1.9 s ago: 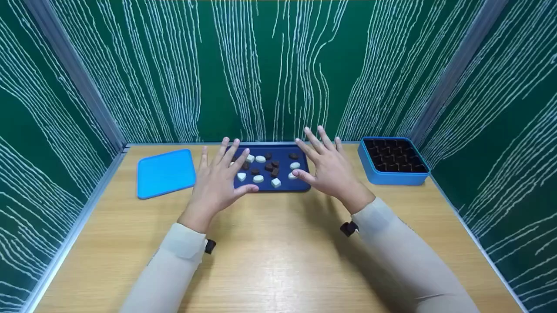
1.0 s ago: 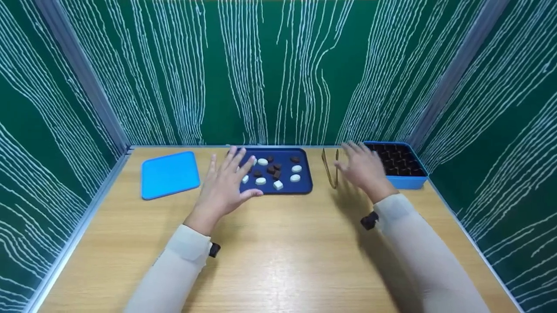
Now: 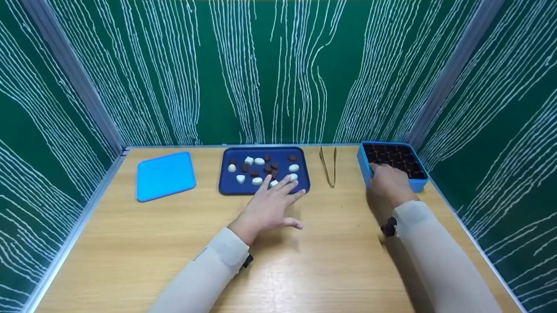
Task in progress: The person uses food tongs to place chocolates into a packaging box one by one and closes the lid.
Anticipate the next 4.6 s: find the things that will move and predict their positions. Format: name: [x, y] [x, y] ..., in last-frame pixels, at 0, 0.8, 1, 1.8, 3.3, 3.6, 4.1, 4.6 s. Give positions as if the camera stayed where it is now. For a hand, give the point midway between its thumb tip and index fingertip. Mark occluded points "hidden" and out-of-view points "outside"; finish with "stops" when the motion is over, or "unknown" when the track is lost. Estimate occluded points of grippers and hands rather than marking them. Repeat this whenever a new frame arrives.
blue chocolate box with divider insert: [393, 164] [366, 198] [354, 205] [307, 216] [273, 222] stops
metal food tongs: [329, 168] [329, 168] [329, 168] [329, 168] [329, 168] [325, 165] [325, 161] [322, 156]
left hand: [316, 207] [322, 210] [323, 208] [293, 217] [261, 216] stops
right hand: [381, 169] [349, 211] [339, 221] [328, 196] [330, 170] [336, 168] [336, 173] [338, 161]

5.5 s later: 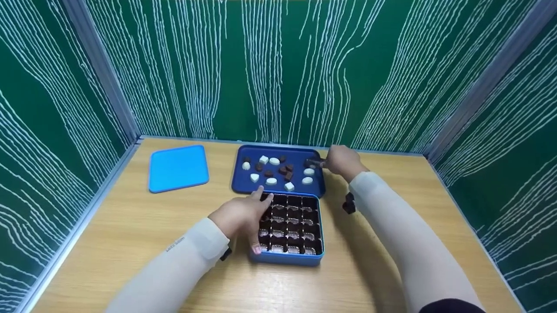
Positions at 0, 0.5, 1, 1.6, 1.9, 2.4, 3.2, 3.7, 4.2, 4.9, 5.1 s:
metal food tongs: [319, 163] [318, 169] [319, 170] [322, 167] [320, 177] [317, 197] [313, 198] [315, 195] [309, 183] [295, 162] [292, 159]
dark chocolate piece: [308, 163] [310, 172] [311, 173] [313, 170] [309, 182] [308, 205] [308, 204] hidden hidden hidden hidden
right hand: [335, 165] [336, 169] [338, 170] [342, 169] [343, 180] [338, 194] [332, 197] [335, 192] [328, 181] [309, 163] [307, 161]

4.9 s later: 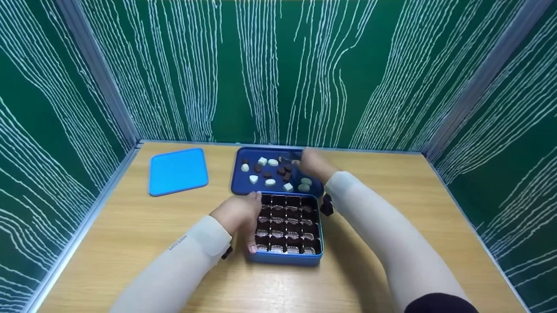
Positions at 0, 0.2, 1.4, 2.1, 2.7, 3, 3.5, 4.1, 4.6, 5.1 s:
metal food tongs: [292, 163] [289, 160] [296, 159] [309, 166] [307, 170] [307, 169] [310, 172] [300, 192] [296, 196] [295, 197]
dark chocolate piece: [281, 160] [281, 160] [288, 160] [301, 173] [299, 175] [300, 174] [298, 176] [293, 200] [293, 203] hidden
right hand: [307, 163] [305, 162] [316, 164] [325, 167] [325, 168] [326, 168] [328, 171] [320, 193] [310, 194] [311, 194]

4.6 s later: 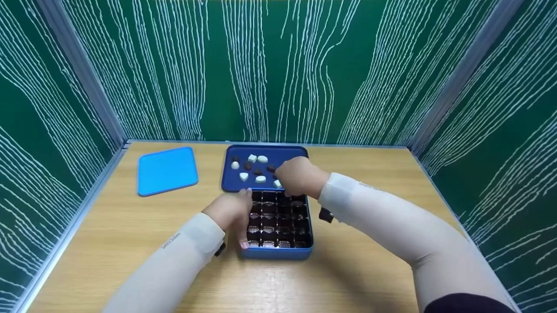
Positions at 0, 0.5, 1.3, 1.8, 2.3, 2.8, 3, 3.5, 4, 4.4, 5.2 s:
metal food tongs: [286, 191] [286, 192] [306, 161] [311, 165] [308, 168] [309, 168] [309, 167] [309, 166] [309, 166] [305, 162] [276, 187]
dark chocolate piece: [301, 171] [301, 171] [301, 171] [301, 171] [302, 172] [302, 171] [302, 170] [301, 170] [301, 169] [296, 165] [270, 194]
right hand: [300, 189] [301, 188] [323, 162] [328, 167] [324, 170] [323, 169] [324, 168] [323, 167] [323, 167] [323, 166] [297, 188]

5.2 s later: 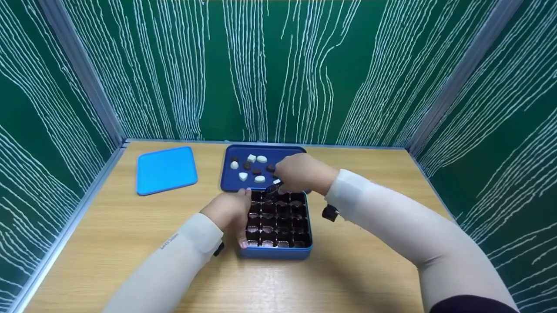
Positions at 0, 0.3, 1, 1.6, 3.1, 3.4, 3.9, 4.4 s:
metal food tongs: [275, 187] [271, 190] [269, 189] [285, 164] [288, 168] [288, 170] [289, 169] [268, 184]
dark chocolate piece: [276, 173] [276, 173] [276, 173] [276, 173] [279, 172] [279, 173] [278, 171] [256, 189]
right hand: [295, 188] [290, 189] [290, 187] [303, 162] [308, 167] [306, 169] [307, 169] [290, 181]

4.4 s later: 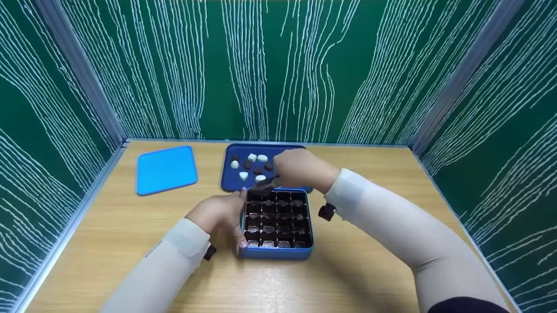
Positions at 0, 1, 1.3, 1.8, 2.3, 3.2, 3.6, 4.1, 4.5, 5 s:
metal food tongs: [268, 183] [254, 191] [254, 192] [285, 172] [314, 170] [303, 173] [304, 174] [307, 174] stops
right hand: [290, 181] [271, 185] [272, 187] [303, 169] [329, 172] [319, 171] [322, 170] stops

